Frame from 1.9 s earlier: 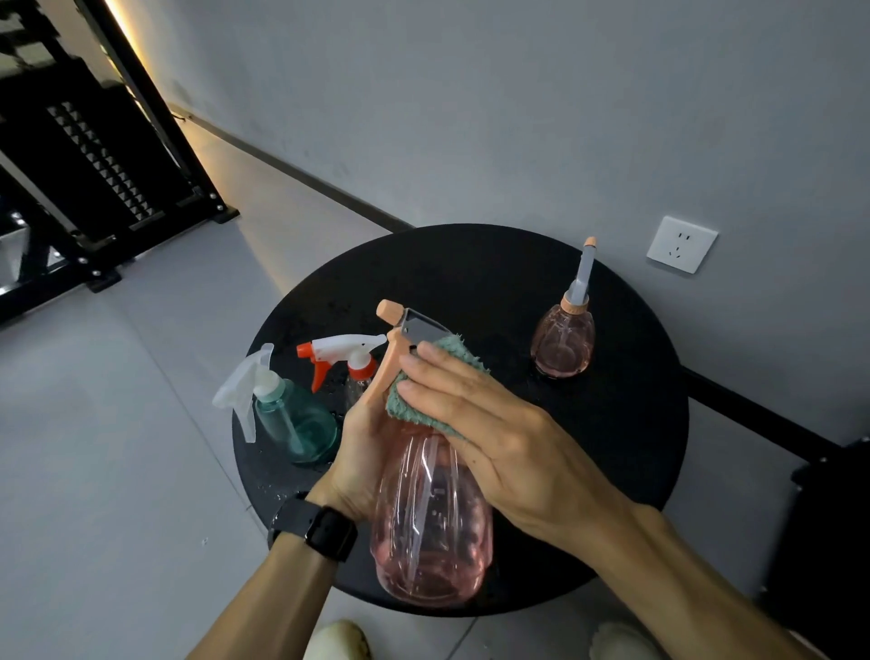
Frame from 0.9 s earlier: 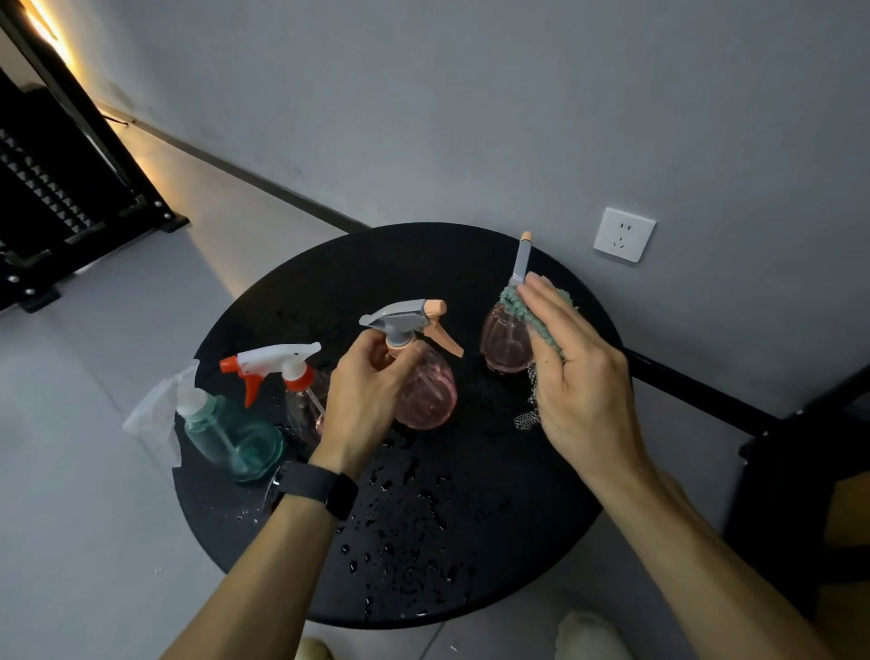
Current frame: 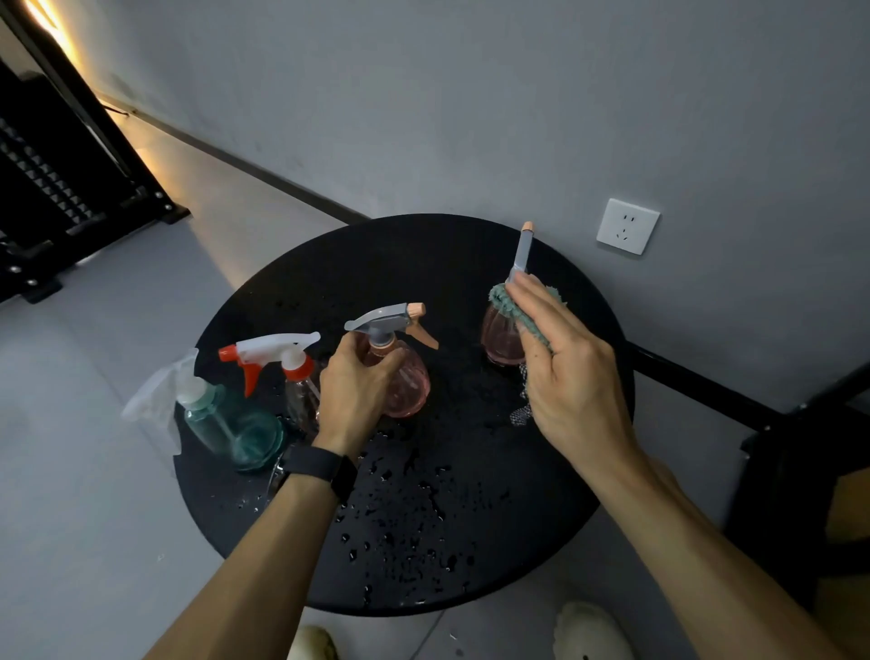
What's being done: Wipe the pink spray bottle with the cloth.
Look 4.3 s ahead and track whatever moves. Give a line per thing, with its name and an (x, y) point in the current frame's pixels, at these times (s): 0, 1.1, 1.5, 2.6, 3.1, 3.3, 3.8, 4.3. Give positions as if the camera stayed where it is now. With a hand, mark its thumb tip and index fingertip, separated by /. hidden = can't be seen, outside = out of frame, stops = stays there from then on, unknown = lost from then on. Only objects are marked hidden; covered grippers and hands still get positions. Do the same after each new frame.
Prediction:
pink spray bottle with gray head: (506, 317) (524, 313) (523, 312) (336, 369) (349, 364) (337, 364) (336, 360) (375, 374)
green cleaning cloth: (523, 317) (602, 304) (609, 294) (332, 383) (356, 359) (347, 341) (313, 361) (350, 342)
left hand: (403, 345)/(380, 327) (538, 311)/(506, 288) (534, 289)/(524, 284) (318, 304)/(394, 338) (289, 303)/(365, 317) (309, 318)/(376, 326) (300, 327)/(366, 333) (338, 344)/(391, 337)
right hand: (522, 327)/(516, 279) (608, 305)/(608, 265) (617, 297)/(618, 258) (311, 424)/(308, 325) (291, 419)/(325, 282) (297, 372)/(317, 265) (298, 400)/(279, 342) (333, 352)/(323, 290)

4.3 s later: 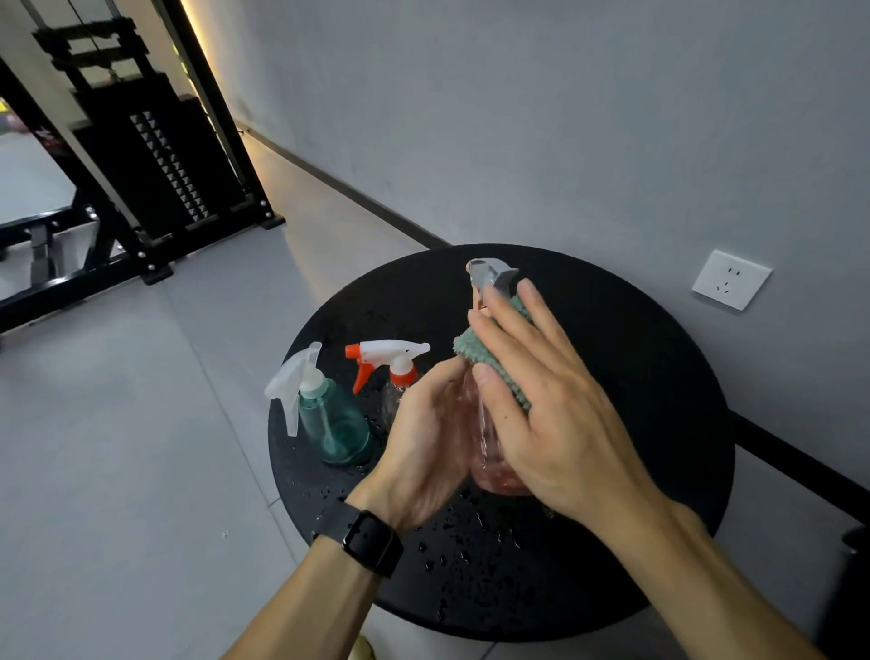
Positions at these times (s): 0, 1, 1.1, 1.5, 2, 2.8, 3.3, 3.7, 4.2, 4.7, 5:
pink spray bottle with gray head: (498, 391) (488, 384) (481, 378) (471, 361) (489, 356) (494, 360) (494, 355) (495, 361) stops
green cleaning cloth: (496, 357) (485, 366) (482, 367) (482, 369) (500, 359) (492, 352) (500, 355) (501, 358) (479, 367) stops
left hand: (471, 357)/(512, 358) (457, 341)/(521, 339) (447, 330)/(510, 328) (449, 325)/(502, 328) (474, 338)/(516, 328) (467, 343)/(517, 344) (461, 329)/(517, 336) (471, 340)/(521, 342) (446, 344)/(506, 341) (463, 347)/(508, 343) (463, 350)/(504, 345)
right hand: (484, 363)/(474, 305) (459, 380)/(462, 305) (459, 382)/(466, 303) (455, 386)/(469, 302) (476, 366)/(489, 288) (483, 360)/(477, 298) (490, 361)/(481, 296) (489, 359)/(477, 300) (472, 379)/(454, 320) (472, 387)/(461, 324) (474, 379)/(462, 318)

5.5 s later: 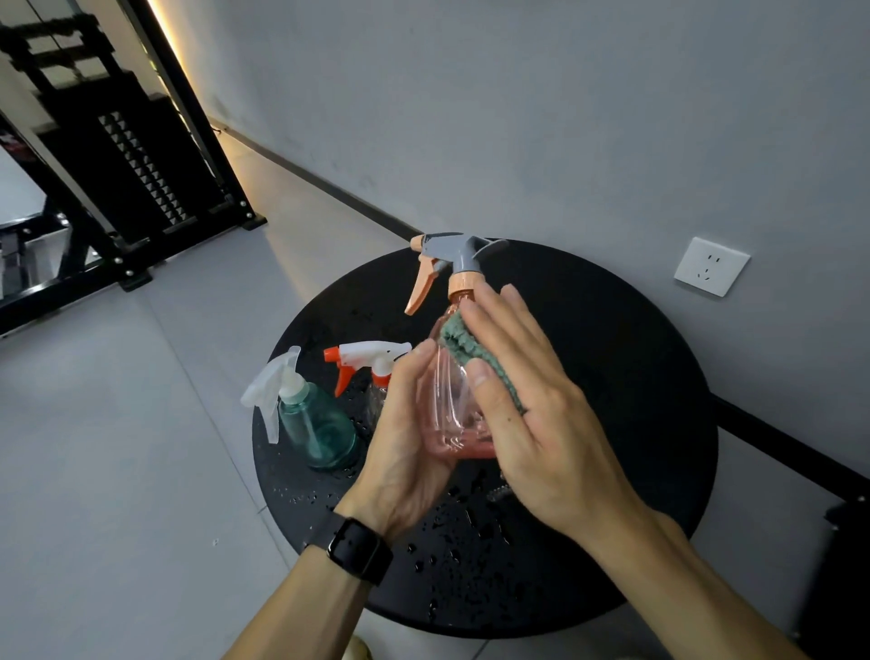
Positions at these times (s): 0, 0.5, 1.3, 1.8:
pink spray bottle with gray head: (461, 363) (474, 381) (470, 376) (460, 368)
green cleaning cloth: (480, 354) (475, 360) (459, 365) (465, 362)
left hand: (440, 339)/(496, 343) (450, 353)/(508, 364) (450, 353)/(507, 360) (435, 343)/(496, 341)
right hand: (475, 361)/(465, 293) (474, 359)/(462, 298) (455, 382)/(441, 313) (456, 374)/(455, 297)

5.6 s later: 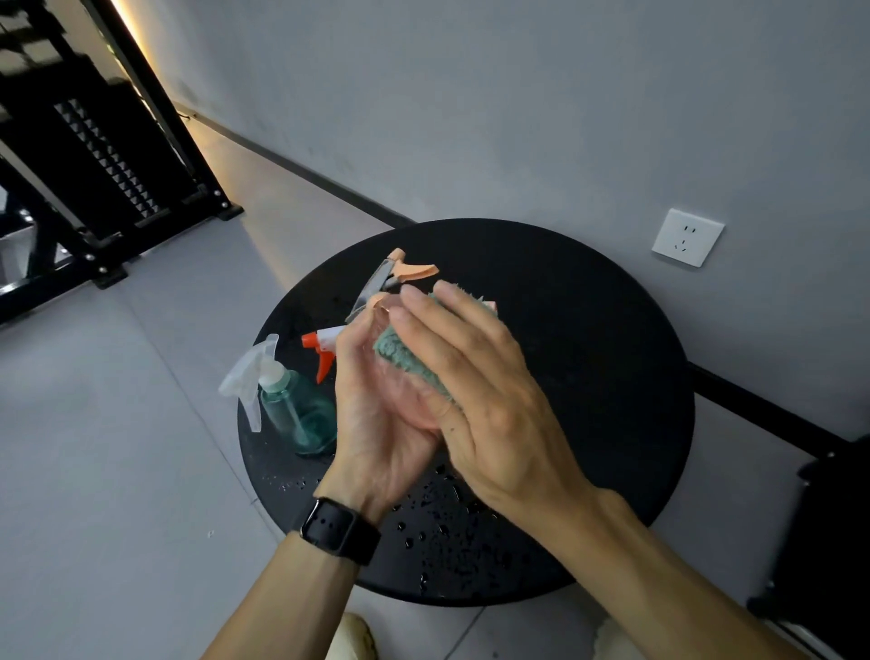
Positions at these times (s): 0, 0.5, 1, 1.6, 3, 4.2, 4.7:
pink spray bottle with gray head: hidden (483, 404) (486, 410) (477, 396) (453, 372) (451, 405) (451, 421)
green cleaning cloth: (421, 350) (521, 293) (501, 304) (527, 292) (484, 307) (543, 296) (515, 306)
right hand: (422, 360)/(406, 297) (514, 296)/(513, 244) (496, 333)/(478, 285) (519, 319)/(512, 269) (486, 329)/(463, 286) (540, 290)/(519, 255) (514, 300)/(492, 267)

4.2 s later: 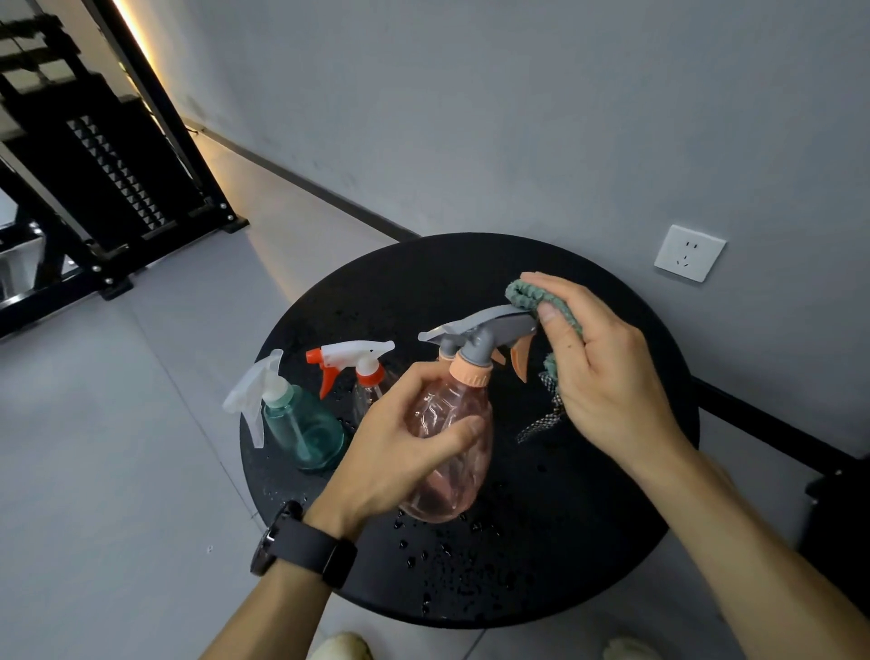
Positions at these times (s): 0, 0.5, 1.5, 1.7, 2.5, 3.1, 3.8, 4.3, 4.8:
pink spray bottle with gray head: (455, 425) (455, 440) (442, 434) (463, 440) (435, 431) (445, 447) (444, 449) (457, 451) (569, 440)
green cleaning cloth: (546, 316) (519, 326) (514, 321) (475, 340) (478, 329) (495, 348) (501, 356) (569, 328) (669, 322)
left hand: (481, 429)/(472, 381) (492, 406)/(461, 389) (447, 356)/(461, 352) (459, 364)/(492, 366) (415, 337)/(454, 348) (451, 366)/(479, 362) (467, 383)/(492, 388) (474, 374)/(494, 365) (567, 379)/(574, 372)
right hand: (544, 309)/(523, 274) (518, 320)/(496, 286) (509, 317)/(486, 279) (471, 336)/(453, 286) (482, 355)/(473, 297) (495, 351)/(475, 306) (501, 357)/(473, 322) (571, 328)/(552, 296) (673, 316)/(653, 284)

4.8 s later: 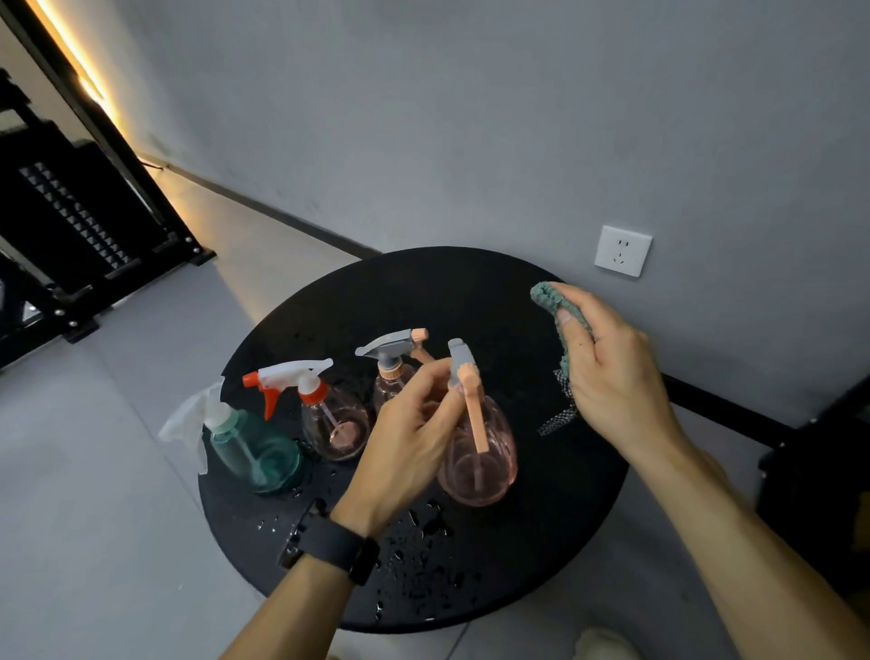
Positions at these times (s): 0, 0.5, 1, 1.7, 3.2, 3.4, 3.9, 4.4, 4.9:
pink spray bottle with gray head: (474, 435) (513, 380) (513, 378) (506, 375) hidden (492, 372) stops
green cleaning cloth: (564, 318) (590, 312) (601, 310) (582, 312) (462, 343) (431, 374) (393, 387) (410, 414) (416, 455)
left hand: (467, 379)/(482, 372) (505, 328)/(510, 322) (509, 334)/(504, 332) (505, 336)/(500, 329) (456, 329)/(491, 320) (415, 350)/(454, 347) (368, 358)/(404, 358) (399, 423)/(398, 397) (402, 456)/(403, 442)
right hand: (565, 312)/(549, 284) (592, 306)/(580, 277) (608, 301)/(592, 280) (589, 306)/(574, 285) (457, 361)/(452, 312) (417, 397)/(420, 327) (417, 367)/(400, 355) (422, 361)/(402, 356) (433, 460)/(416, 407)

